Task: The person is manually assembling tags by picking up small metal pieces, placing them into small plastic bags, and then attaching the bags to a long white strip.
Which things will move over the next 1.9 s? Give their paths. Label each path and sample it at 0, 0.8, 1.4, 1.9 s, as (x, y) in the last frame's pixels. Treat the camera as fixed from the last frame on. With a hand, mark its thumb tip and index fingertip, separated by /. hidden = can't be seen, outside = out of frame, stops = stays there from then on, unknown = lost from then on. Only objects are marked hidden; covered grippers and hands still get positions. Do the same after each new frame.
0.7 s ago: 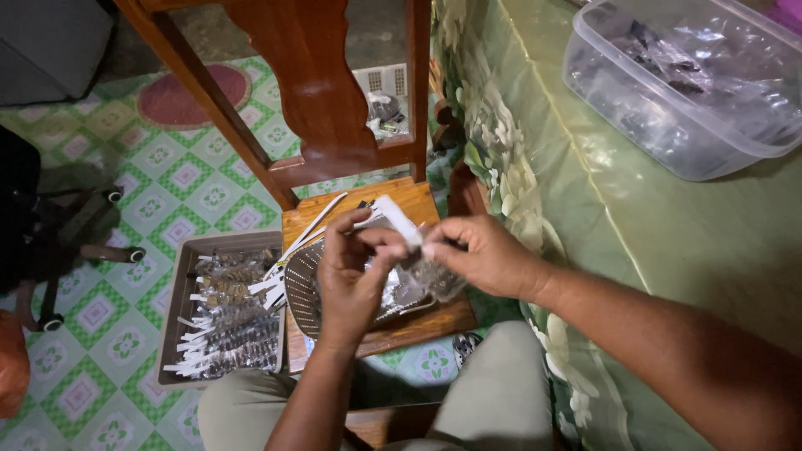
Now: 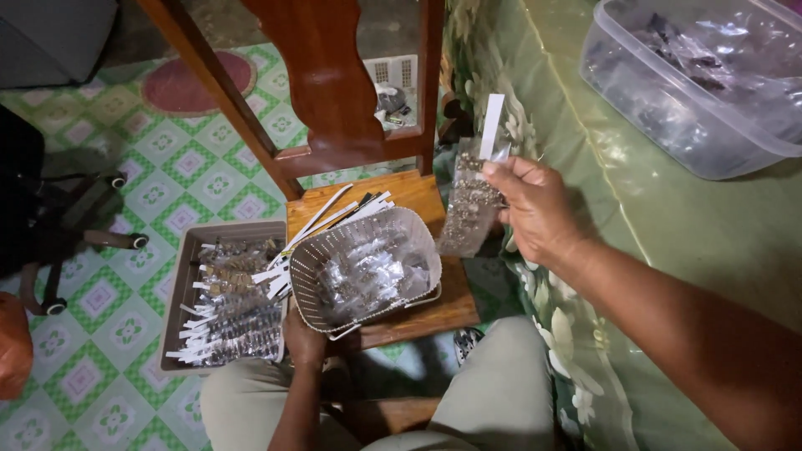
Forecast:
small clear bag of metal pieces with white strip: (475, 194) (449, 226) (435, 257) (423, 259)
small dark metal stapler: hidden (254, 304) (374, 254) (373, 259)
left hand: (315, 306)/(309, 304) (263, 304)/(259, 301) (392, 277)/(374, 250) (389, 278)/(368, 251)
right hand: (487, 162)/(491, 173) (447, 215)/(443, 216) (439, 245)/(434, 239) (430, 261)/(430, 253)

